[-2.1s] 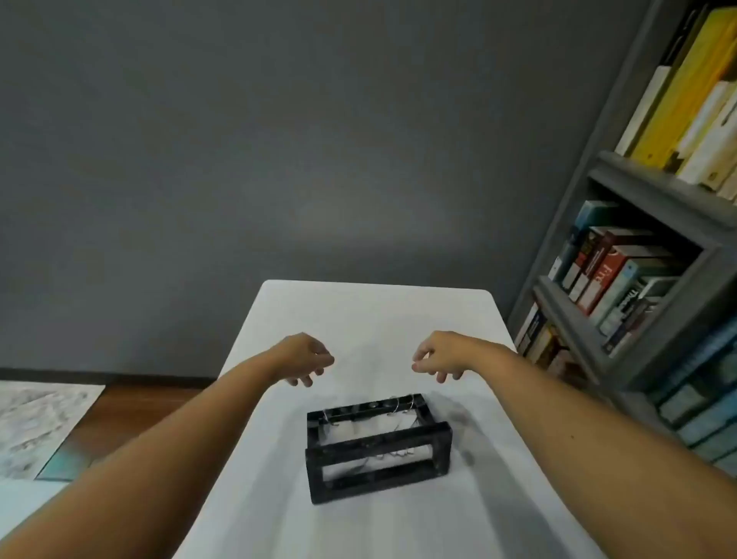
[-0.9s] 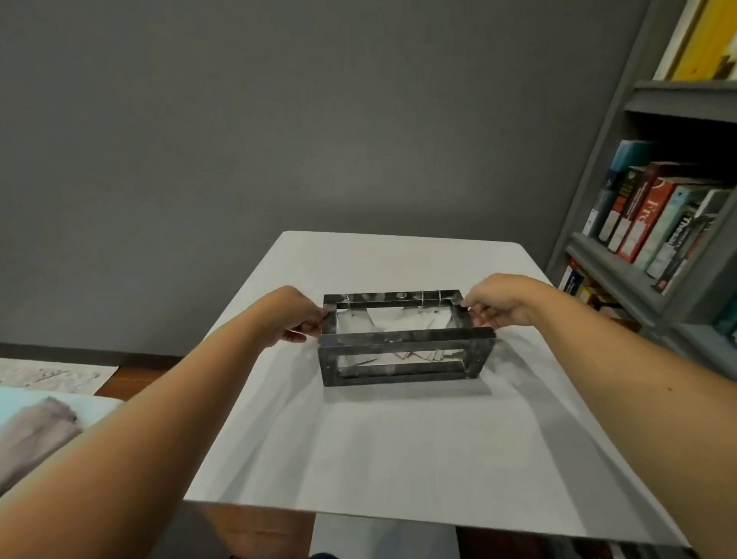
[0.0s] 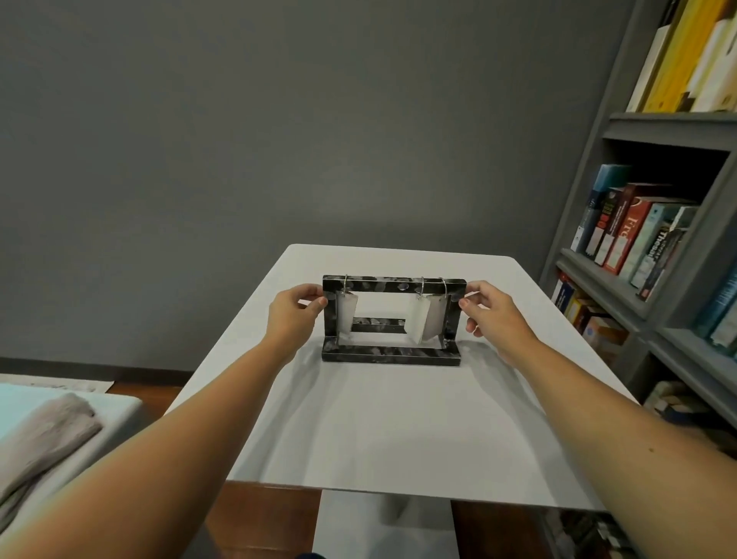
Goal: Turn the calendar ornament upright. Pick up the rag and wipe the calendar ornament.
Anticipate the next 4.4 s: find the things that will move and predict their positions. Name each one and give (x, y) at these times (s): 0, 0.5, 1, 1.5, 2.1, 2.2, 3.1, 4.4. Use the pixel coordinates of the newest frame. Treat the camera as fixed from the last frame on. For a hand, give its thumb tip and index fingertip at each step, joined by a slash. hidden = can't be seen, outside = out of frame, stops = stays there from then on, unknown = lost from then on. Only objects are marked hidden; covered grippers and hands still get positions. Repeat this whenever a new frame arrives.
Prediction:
light gray rag: (44, 447) (44, 447) (44, 447) (77, 452) (92, 437) (113, 403) (358, 315) (478, 312)
left hand: (321, 296)/(327, 293) (320, 294)/(326, 290) (231, 302)/(230, 290) (53, 397)/(19, 392) (75, 389)/(46, 404) (93, 351)/(74, 366) (335, 245)/(326, 244) (400, 284)/(398, 274)
right hand: (463, 300)/(457, 294) (458, 300)/(455, 293) (396, 262)/(397, 255) (190, 348)/(185, 339) (161, 373)/(155, 370) (148, 360)/(144, 361) (355, 240)/(320, 254) (450, 241)/(442, 242)

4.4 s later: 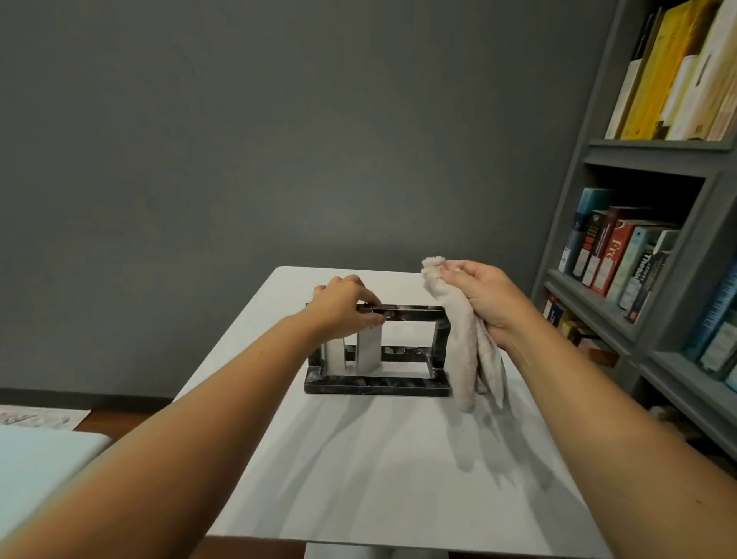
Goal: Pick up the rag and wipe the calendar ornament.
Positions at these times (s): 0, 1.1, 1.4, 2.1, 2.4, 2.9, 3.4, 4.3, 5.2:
light gray rag: (466, 338) (470, 285) (448, 282) (492, 346) (477, 292) (452, 310) (469, 317) (487, 343) (524, 352)
left hand: (386, 311)/(384, 300) (327, 310)/(337, 307) (327, 311)/(337, 312) (327, 312)/(336, 311) (326, 312)/(335, 313) (324, 312)/(336, 313) (323, 314)/(338, 318) (324, 315)/(338, 320) (361, 311)/(367, 283)
right hand: (435, 268)/(427, 269) (374, 300)/(375, 300) (363, 294)/(353, 297) (450, 299)/(433, 307) (390, 281)/(373, 286) (363, 309)/(357, 323) (381, 315)/(374, 327) (447, 308)/(438, 316) (478, 303)/(473, 301)

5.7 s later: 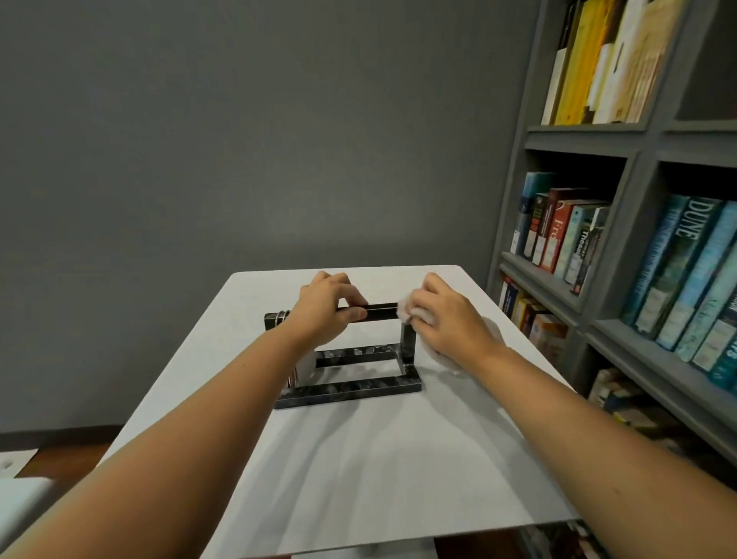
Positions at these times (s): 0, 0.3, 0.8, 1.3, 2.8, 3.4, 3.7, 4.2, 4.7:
light gray rag: (421, 313) (420, 319) (441, 320) (441, 333) (489, 367) (441, 390) (452, 390) (488, 380) (482, 388)
right hand: (414, 312)/(414, 319) (406, 315)/(404, 309) (436, 316)/(432, 321) (430, 326)/(424, 326) (415, 362)/(397, 362) (398, 355)/(403, 359) (421, 351)/(436, 363) (416, 370)/(407, 364) (399, 378)/(400, 382)

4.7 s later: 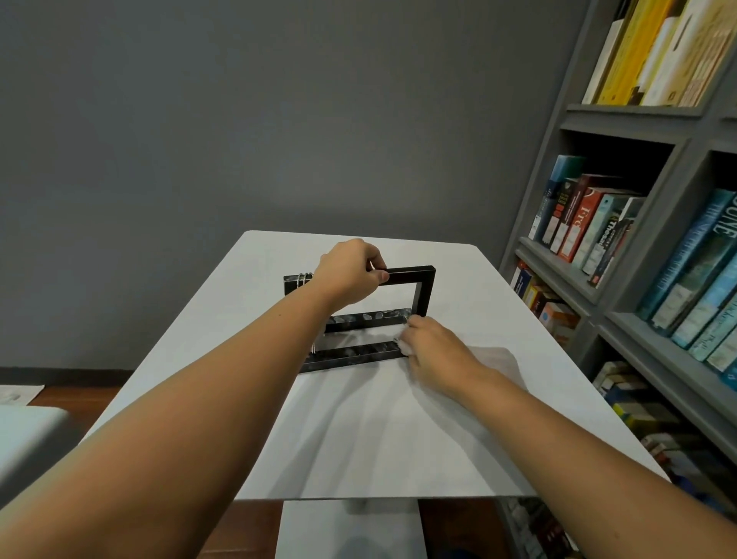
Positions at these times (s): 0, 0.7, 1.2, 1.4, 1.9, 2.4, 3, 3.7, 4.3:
light gray rag: (495, 364) (501, 369) (424, 371) (461, 367) (437, 373) (465, 361) (465, 368) (485, 339) (490, 329)
left hand: (385, 266)/(383, 270) (366, 271)/(364, 268) (358, 271)/(351, 269) stops
right hand: (412, 348)/(412, 352) (422, 346)/(427, 349) (348, 353)/(333, 352) (388, 348)/(390, 358) (353, 352)/(345, 345) (438, 310)/(440, 325) (430, 313)/(427, 328) (411, 318)/(397, 306) (429, 298)/(402, 283)

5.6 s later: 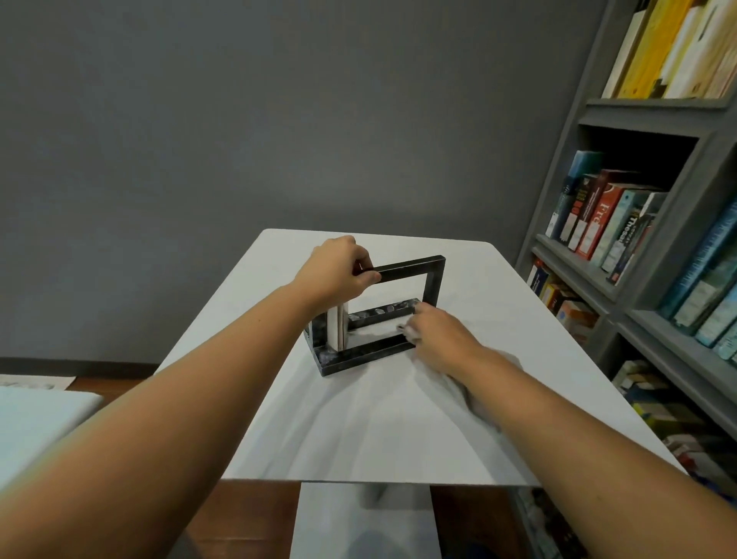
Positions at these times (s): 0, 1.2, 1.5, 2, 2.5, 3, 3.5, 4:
black frame calendar ornament with hanging cards: (377, 313) (378, 311) (370, 299) (359, 287) (360, 286) (364, 287) (366, 293) (367, 307)
light gray rag: (479, 394) (477, 395) (461, 374) (457, 387) (456, 389) (419, 369) (447, 372) (445, 379)
left hand: (381, 267)/(370, 268) (350, 293)/(344, 290) (340, 254)/(335, 273) (327, 241)/(323, 259) (326, 243)/(327, 263) (326, 243)/(325, 265) (332, 249)/(319, 269) (335, 266)/(326, 281)
right hand: (418, 332)/(423, 343) (418, 331)/(419, 345) (418, 316)/(415, 330) (421, 316)/(405, 308) (418, 311)/(398, 301) (343, 329)/(327, 327) (371, 335)/(358, 323) (372, 339)/(372, 349)

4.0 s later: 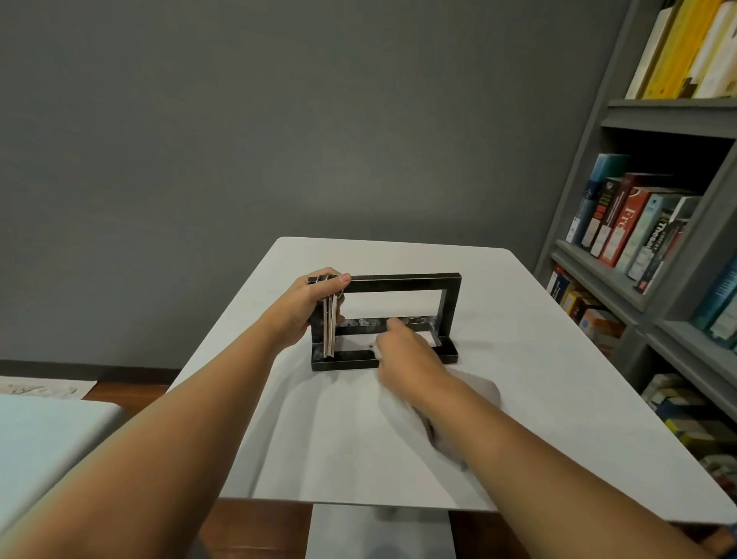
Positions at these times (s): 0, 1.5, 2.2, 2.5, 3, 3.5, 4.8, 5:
black frame calendar ornament with hanging cards: (385, 320) (396, 341) (382, 326) stops
light gray rag: (466, 395) (330, 311) (248, 340) (245, 348) (221, 307) (287, 277) (228, 309) (292, 310)
left hand: (351, 278)/(343, 293) (325, 217)/(369, 240) (284, 250)/(280, 265) (285, 240)/(281, 267) (342, 251)/(332, 254) (399, 267)/(388, 263) (334, 284)/(330, 282) (391, 295)/(381, 293)
right hand: (389, 352)/(390, 363) (341, 259)/(319, 222) (306, 285)/(307, 268) (343, 280)/(348, 273) (412, 279)/(397, 270) (401, 281)/(396, 274) stops

